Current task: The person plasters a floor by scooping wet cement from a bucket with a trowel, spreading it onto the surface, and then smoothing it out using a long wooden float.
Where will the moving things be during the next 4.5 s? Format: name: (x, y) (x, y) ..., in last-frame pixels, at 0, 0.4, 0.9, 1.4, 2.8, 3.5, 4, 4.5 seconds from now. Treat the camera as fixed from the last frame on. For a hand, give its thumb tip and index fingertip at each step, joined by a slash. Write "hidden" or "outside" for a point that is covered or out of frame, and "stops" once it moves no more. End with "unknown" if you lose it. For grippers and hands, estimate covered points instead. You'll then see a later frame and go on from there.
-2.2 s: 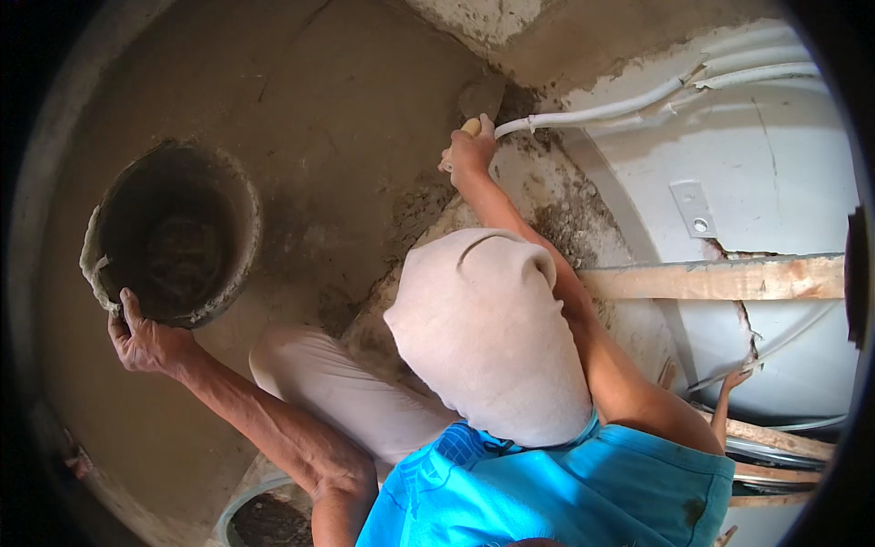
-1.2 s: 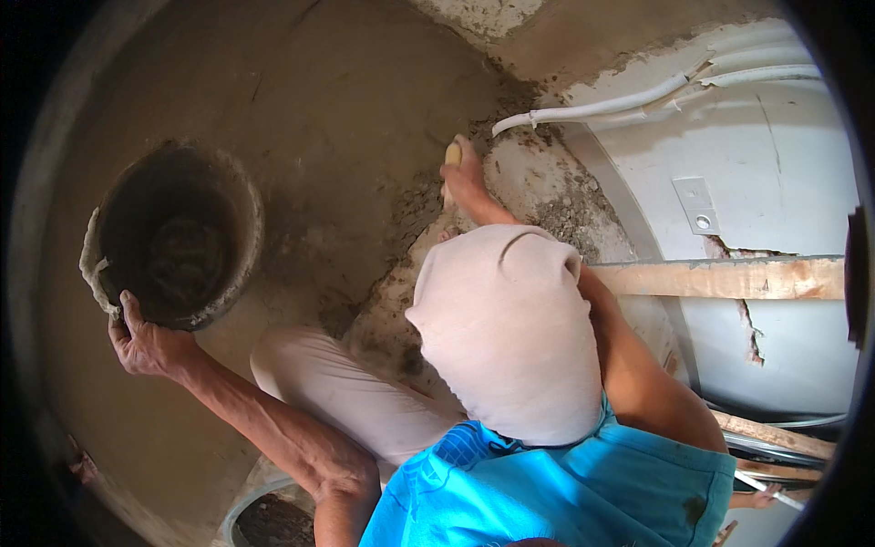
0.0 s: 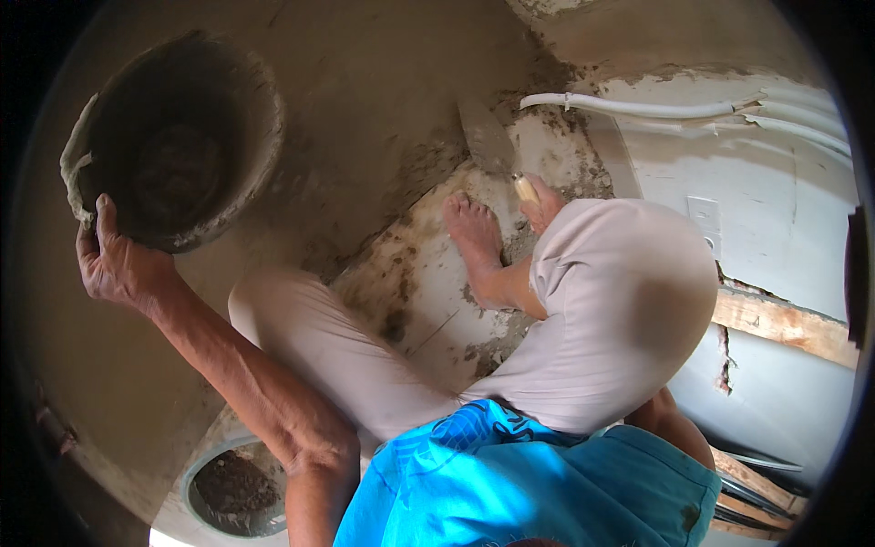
cement-coated bucket: (178, 145) (182, 143) (178, 148) (172, 165) (163, 176) (158, 181) (156, 176) (137, 167)
wooden-handled trowel: (506, 164) (495, 146) (470, 167) (475, 165) (461, 171) (478, 174) (467, 180) (481, 82)
left hand: (102, 195)/(94, 199) (106, 191)/(97, 195) (103, 196)/(96, 199) (101, 196)/(91, 198) (93, 209)/(83, 217) (90, 215)/(82, 221) (89, 219)/(81, 225) (80, 236)/(79, 241)
right hand: (518, 196)/(516, 173) (511, 181)/(509, 158) (513, 190)/(507, 171) (524, 177)/(519, 159) (505, 179)/(500, 164) (538, 175)/(530, 166) (508, 193)/(498, 174) (502, 124)/(503, 102)

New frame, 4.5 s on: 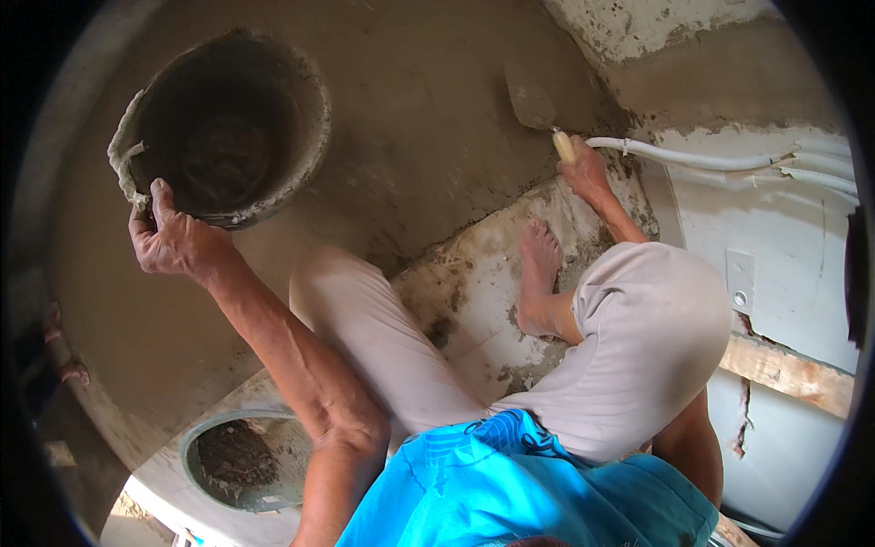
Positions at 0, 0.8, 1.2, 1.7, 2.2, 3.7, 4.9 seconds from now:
cement-coated bucket: (226, 134) (204, 150) (213, 148) (222, 144) (229, 142) (243, 137) (292, 116)
wooden-handled trowel: (547, 120) (532, 84) (544, 136) (581, 113) (609, 100) (605, 119) (340, 114)
left hand: (156, 180)/(152, 185) (139, 206)/(133, 210) (148, 197)/(140, 202) (154, 191)/(145, 195) (158, 186)/(154, 191) (173, 174)/(168, 174) (205, 144)/(197, 136)
right hand: (562, 162)/(565, 142) (543, 103)/(541, 74) (539, 168)/(552, 141) (569, 136)/(582, 118) (622, 114)/(614, 94) (621, 118)/(617, 114) (411, 113)/(390, 101)

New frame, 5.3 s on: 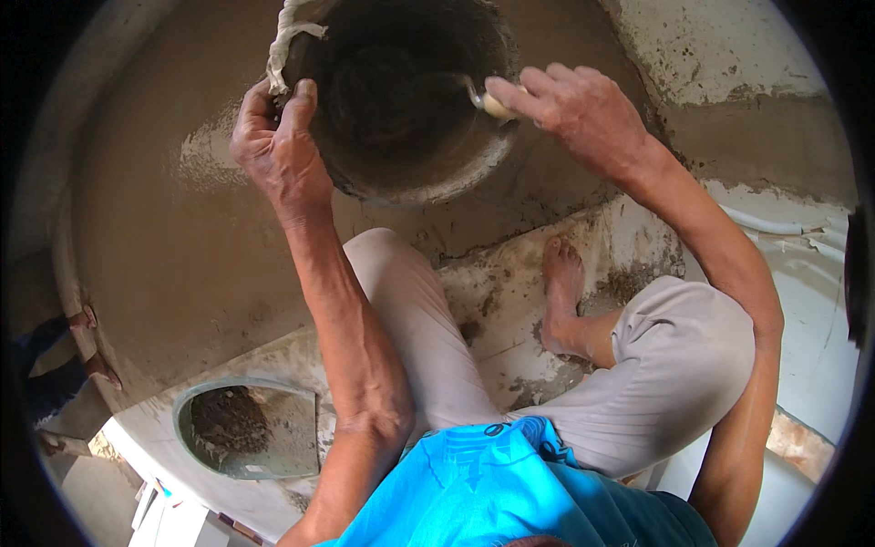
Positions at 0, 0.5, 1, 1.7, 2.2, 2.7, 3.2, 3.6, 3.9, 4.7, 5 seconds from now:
cement-coated bucket: (394, 89) (406, 88) (422, 93) (423, 99) (430, 106) (432, 91) (353, 93) (368, 93) (410, 87) (474, 109) (469, 98)
wooden-handled trowel: (462, 86) (470, 114) (470, 64) (497, 77) (479, 142) (481, 144) (634, 171) (637, 172) (651, 152) outside outside
left hand: (306, 82)/(297, 73) (326, 73)/(318, 68) (362, 72)/(348, 64) (348, 76)/(337, 66) (373, 78)/(360, 66) (346, 75)/(336, 61) (263, 90)/(252, 83) (282, 86)/(273, 79) (319, 75)/(310, 67) (387, 82)/(373, 61) (334, 100)/(319, 77)
right hand: (545, 103)/(501, 79) (551, 129)/(509, 105) (530, 110)/(532, 110) (573, 112)/(544, 77) (548, 155)/(519, 142) (565, 198)/(523, 162) (634, 223)/(613, 191) (642, 221)/(619, 193) (631, 203)/(624, 182) outside (541, 1)/outside

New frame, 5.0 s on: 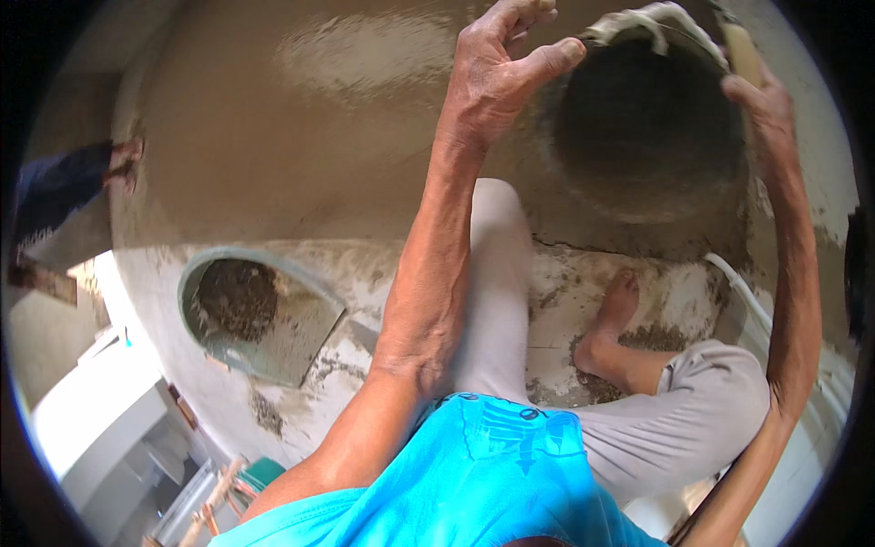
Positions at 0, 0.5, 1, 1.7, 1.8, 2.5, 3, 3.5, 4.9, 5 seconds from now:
cement-coated bucket: (643, 116) (725, 138) (690, 146) (603, 116) (582, 122) (429, 346) (325, 428) (332, 423) (338, 410) (336, 410)
wooden-handled trowel: (729, 27) (794, 73) (780, 75) outside (641, 1) (492, 104) (481, 300) (548, 276) (546, 341) (544, 342)
left hand: (572, 52)/(555, 26) (392, 259)/(355, 244) (410, 284)/(360, 257) (414, 285)/(369, 257) (408, 279)/(365, 255) (376, 390)/(372, 381) (358, 478)/(358, 470) (364, 472)/(363, 462) (358, 465)/(356, 453) (356, 466)/(354, 455)
right hand: (735, 82)/(733, 54) (784, 106)/(788, 89) (771, 117)/(775, 111) (668, 57)/(665, 36) (645, 71)/(639, 44) (556, 221)/(556, 190) (522, 328)/(521, 309) (550, 328)/(553, 320) (589, 352)/(584, 343) (583, 358)/(579, 348)

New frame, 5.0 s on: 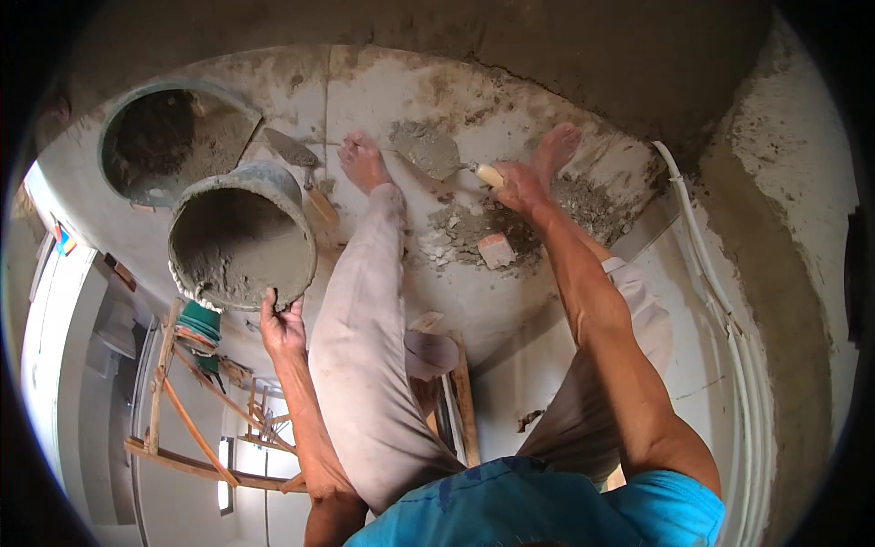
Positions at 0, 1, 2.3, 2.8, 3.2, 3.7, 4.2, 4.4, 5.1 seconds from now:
cement-coated bucket: (242, 238) (244, 227) (270, 249) (272, 264) (248, 291) stops
wooden-handled trowel: (450, 161) (617, 133) (444, 183) (301, 231) (240, 305) (273, 301) (295, 276) (293, 271) (272, 299)
left hand: (265, 293)/(264, 282) (267, 288)/(268, 279) (282, 281)/(283, 282) (282, 290)/(288, 294) (267, 316)/(299, 284) (293, 292)/(307, 288) (325, 280)/(332, 282) (324, 279)/(333, 281) (165, 334)/(164, 330)
right hand: (489, 184)/(485, 174) (601, 170)/(602, 176) (480, 235)/(474, 209) (366, 265)/(361, 235) (302, 304)/(290, 287) (352, 270)/(342, 246) (561, 211)/(563, 191) (548, 223)/(541, 205) (577, 260)/(573, 226)

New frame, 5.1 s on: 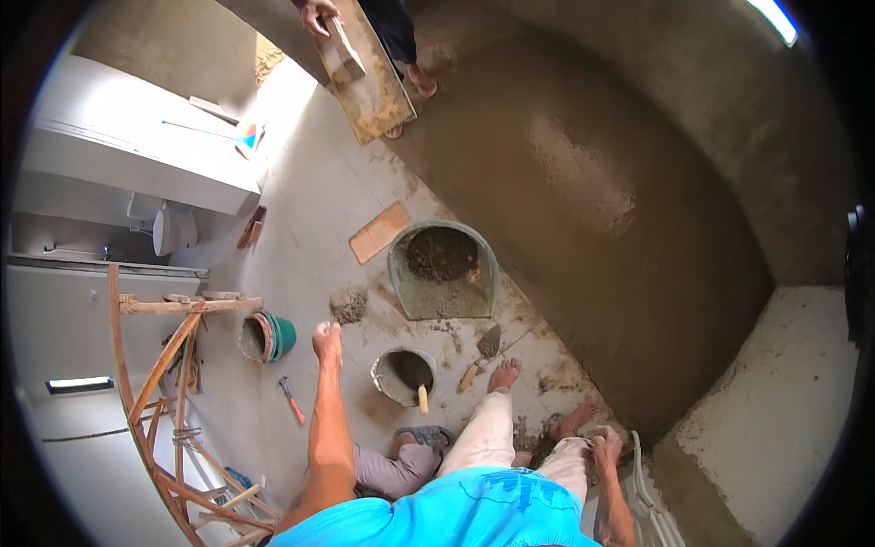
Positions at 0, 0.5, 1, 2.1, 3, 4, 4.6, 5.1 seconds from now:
long wooden float: (354, 60) (354, 60) (363, 92) (616, 341) (629, 344) (613, 279) (606, 309) (617, 294)
left hand: (338, 324)/(327, 320) (328, 82)/(307, 92) (365, 69)/(348, 79) (600, 340)/(610, 339) (549, 396)/(551, 385) (575, 363)/(578, 351) (570, 357)/(570, 347) (577, 362)/(576, 351)
right hand: (598, 437)/(597, 429) (588, 486)/(590, 478) (546, 515)/(547, 511) (607, 371)/(619, 358) (627, 370)/(634, 364) (603, 285)/(609, 289) (595, 321)/(600, 322) (605, 305)/(610, 309)

